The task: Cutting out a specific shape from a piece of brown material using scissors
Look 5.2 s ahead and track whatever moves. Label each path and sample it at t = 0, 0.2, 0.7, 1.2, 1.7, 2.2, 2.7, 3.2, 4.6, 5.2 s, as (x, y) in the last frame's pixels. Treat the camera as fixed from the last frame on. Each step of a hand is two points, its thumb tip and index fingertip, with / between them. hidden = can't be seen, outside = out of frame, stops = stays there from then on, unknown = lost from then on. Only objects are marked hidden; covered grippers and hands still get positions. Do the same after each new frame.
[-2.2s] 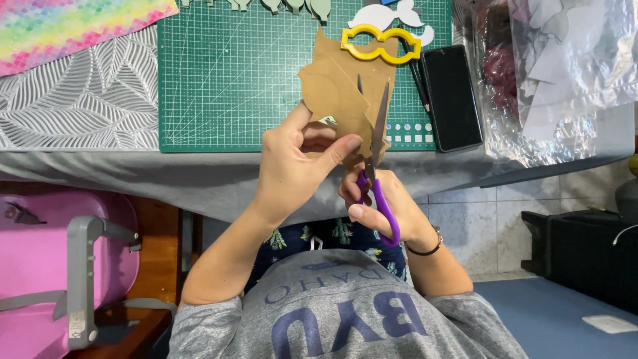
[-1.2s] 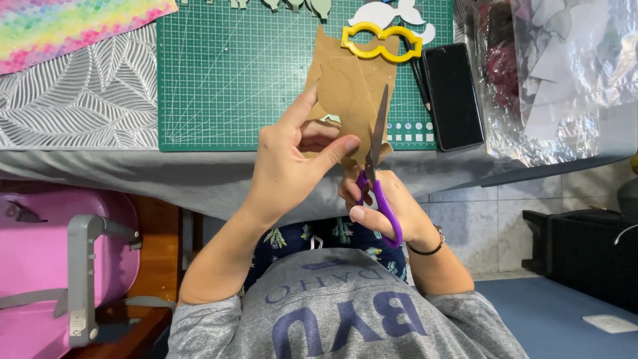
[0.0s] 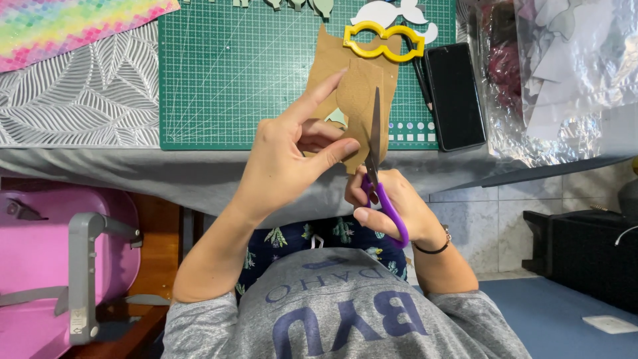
purple-handled scissors: (373, 170) (373, 170) (373, 172) (374, 174) (375, 173) (373, 173) (373, 174) (385, 192) (362, 183) (362, 185)
brown and pale green piece with two rounded lobes: (359, 115) (361, 117) (365, 126) (366, 134) (367, 137) (368, 140) (365, 142) (359, 141) (367, 151) (360, 150)
left hand: (356, 146)/(341, 72) (356, 148)/(344, 69) (358, 152)/(359, 77) (359, 159)/(364, 75) (354, 151)/(338, 124) (356, 152)/(353, 161) (354, 154)/(353, 164) (348, 155)/(350, 126) (354, 155)/(351, 152) (355, 156)/(350, 155)
right hand: (354, 210)/(366, 204) (354, 210)/(371, 209) (353, 217)/(368, 207) (355, 219)/(376, 215) (355, 215)/(377, 213) (356, 219)/(373, 210) (359, 215)/(381, 212) (373, 233)/(383, 220) (341, 219)/(352, 212) (340, 218)/(349, 211)

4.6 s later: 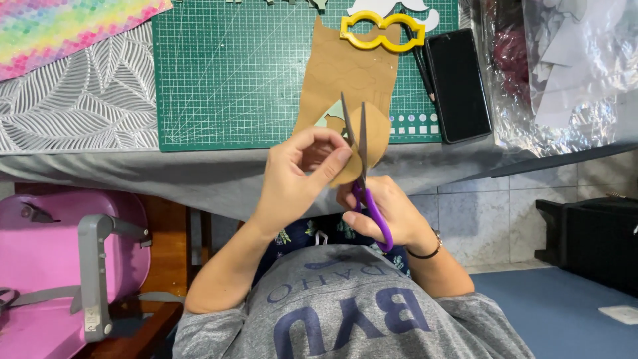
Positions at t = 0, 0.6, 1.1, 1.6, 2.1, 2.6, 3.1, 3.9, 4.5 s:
brown and pale green piece with two rounded lobes: (364, 145) (356, 144) (357, 144) (356, 144) (358, 144) (360, 147) (360, 147) (358, 153) (354, 157)
left hand: (350, 149)/(348, 146) (352, 151)/(347, 150) (352, 156)/(347, 156) (351, 155)/(347, 155) (352, 138)/(353, 139) (358, 151)/(338, 167) (357, 150)/(346, 164) (355, 141)/(348, 157) (349, 144)/(332, 163)

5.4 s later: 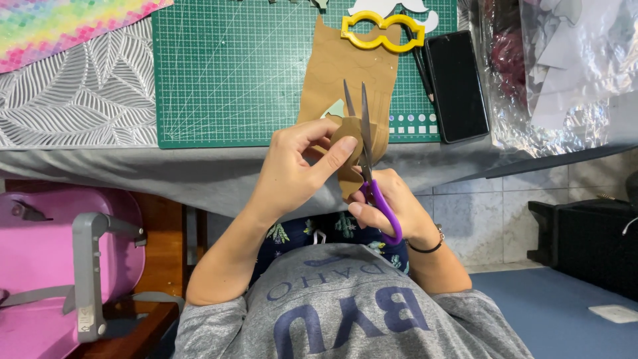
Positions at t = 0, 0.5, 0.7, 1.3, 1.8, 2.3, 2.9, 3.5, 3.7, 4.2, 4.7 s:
purple-handled scissors: (367, 168) (365, 168) (366, 168) (368, 166) (368, 166) (363, 152) (367, 86) (399, 97) (399, 95) (430, 105) (423, 116)
brown and pale green piece with two rounded lobes: (350, 155) (346, 157) (345, 155) (346, 155) (343, 158) (352, 153) (322, 85) (315, 79) (315, 82) (197, 37) (201, 49)
left hand: (357, 141)/(354, 153) (354, 144)/(351, 156) (354, 143)/(350, 156) (354, 143)/(352, 157) (349, 142)/(346, 160) (353, 131)/(354, 146) (319, 53)/(326, 69) (303, 51)/(310, 65) (302, 53)/(309, 64) (190, 48)/(195, 43) (332, 141)/(328, 136)
right hand: (348, 210)/(361, 214) (348, 210)/(357, 201) (348, 213)/(361, 208) (354, 211)/(362, 200) (354, 210)/(372, 207) (344, 192)/(357, 198) (333, 116)/(345, 128) (339, 129)/(372, 131) (338, 127)/(372, 130) (378, 126)/(405, 133) (368, 140)/(391, 145)

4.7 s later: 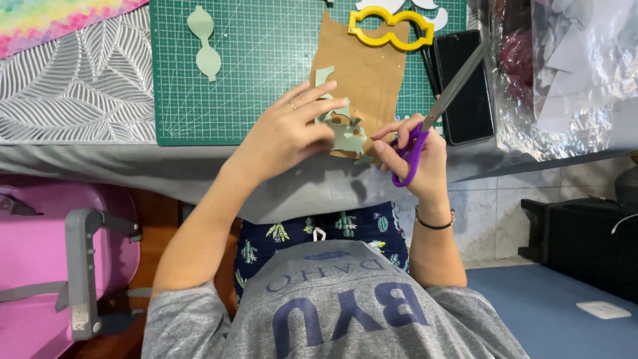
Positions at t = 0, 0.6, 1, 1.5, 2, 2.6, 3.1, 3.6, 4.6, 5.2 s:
purple-handled scissors: (431, 120) (420, 102) (415, 89) (437, 124) (435, 105) (346, 184) (358, 159) (362, 157) (369, 155) (369, 168)
angular brown piece with traced outline: hidden (336, 107) (337, 127) (329, 110) (346, 120) (334, 97) (342, 107) (341, 109) (347, 113) (340, 92)
left hand: (337, 144)/(333, 139) (330, 88)/(342, 107) (362, 121)/(360, 117) (348, 114)/(344, 110) (365, 122)/(342, 137) (354, 95)/(352, 89) (358, 105)/(352, 103) (358, 109)/(349, 115) (364, 112)/(359, 128) (352, 100)/(346, 104)
right hand: (374, 143)/(398, 148) (366, 124)/(390, 130) (362, 118)/(390, 116) (380, 139)/(404, 145) (375, 125)/(404, 131) (328, 235)/(334, 214) (335, 197)/(338, 181) (335, 193)/(343, 180) (342, 190)/(350, 184) (355, 215)/(354, 200)

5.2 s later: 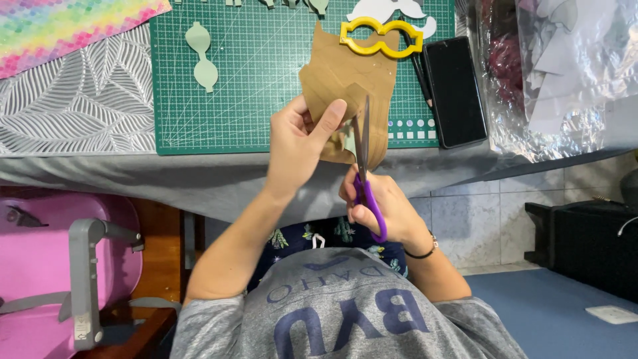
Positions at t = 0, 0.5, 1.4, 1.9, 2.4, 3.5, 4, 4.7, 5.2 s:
purple-handled scissors: (363, 170) (369, 164) (371, 169) (373, 169) (374, 168) (374, 164) (377, 163) (378, 159) (377, 139)
angular brown piece with traced outline: (332, 96) (341, 106) (345, 111) (346, 111) (350, 108) (356, 111) (360, 119) (361, 120) (359, 107)
left hand: (344, 103)/(339, 108) (347, 119)/(307, 140) (353, 127)/(303, 145) (353, 130)/(312, 152) (364, 124)/(317, 148) (366, 119)/(347, 133) (373, 122)/(367, 133) (369, 118)/(369, 127) (371, 98)/(367, 111)
right hand: (349, 216)/(350, 202) (360, 209)/(364, 194) (353, 213)/(362, 197) (351, 211)/(366, 202) (352, 208)/(368, 204) (351, 203)/(369, 201) (353, 204)/(367, 193) (352, 203)/(365, 190) (349, 172)/(365, 176)

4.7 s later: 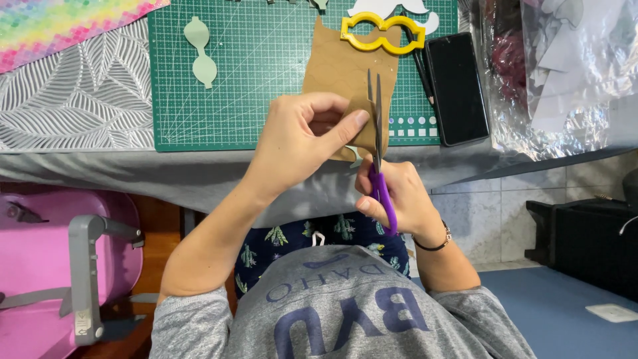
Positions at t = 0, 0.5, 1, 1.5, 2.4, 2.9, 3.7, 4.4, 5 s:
purple-handled scissors: (378, 158) (377, 138) (436, 79) (489, 175) (428, 89) (433, 123) (368, 173) (368, 170) (364, 157)
angular brown piece with traced outline: (361, 118) (359, 105) (321, 88) (313, 116) (344, 130) (327, 129) (342, 130) (341, 128) (339, 120)
pale green and brown scraps: (353, 155) (353, 155) (353, 155) (434, 185) hidden hidden hidden hidden hidden
left hand: (369, 116)/(368, 124) (370, 96)/(367, 108) (327, 72)/(330, 72) (320, 109)/(322, 112) (386, 202)/(353, 188) (349, 128)/(348, 121) (367, 130)/(351, 151) (358, 134)/(349, 143) (355, 122)/(351, 127)
right hand: (351, 202)/(365, 189) (349, 171)/(365, 174) (377, 113)/(411, 107) (474, 201)/(495, 202) (371, 116)/(401, 120) (377, 144)/(397, 147) (348, 222)/(355, 200) (345, 206)/(360, 205) (344, 190)/(354, 194)

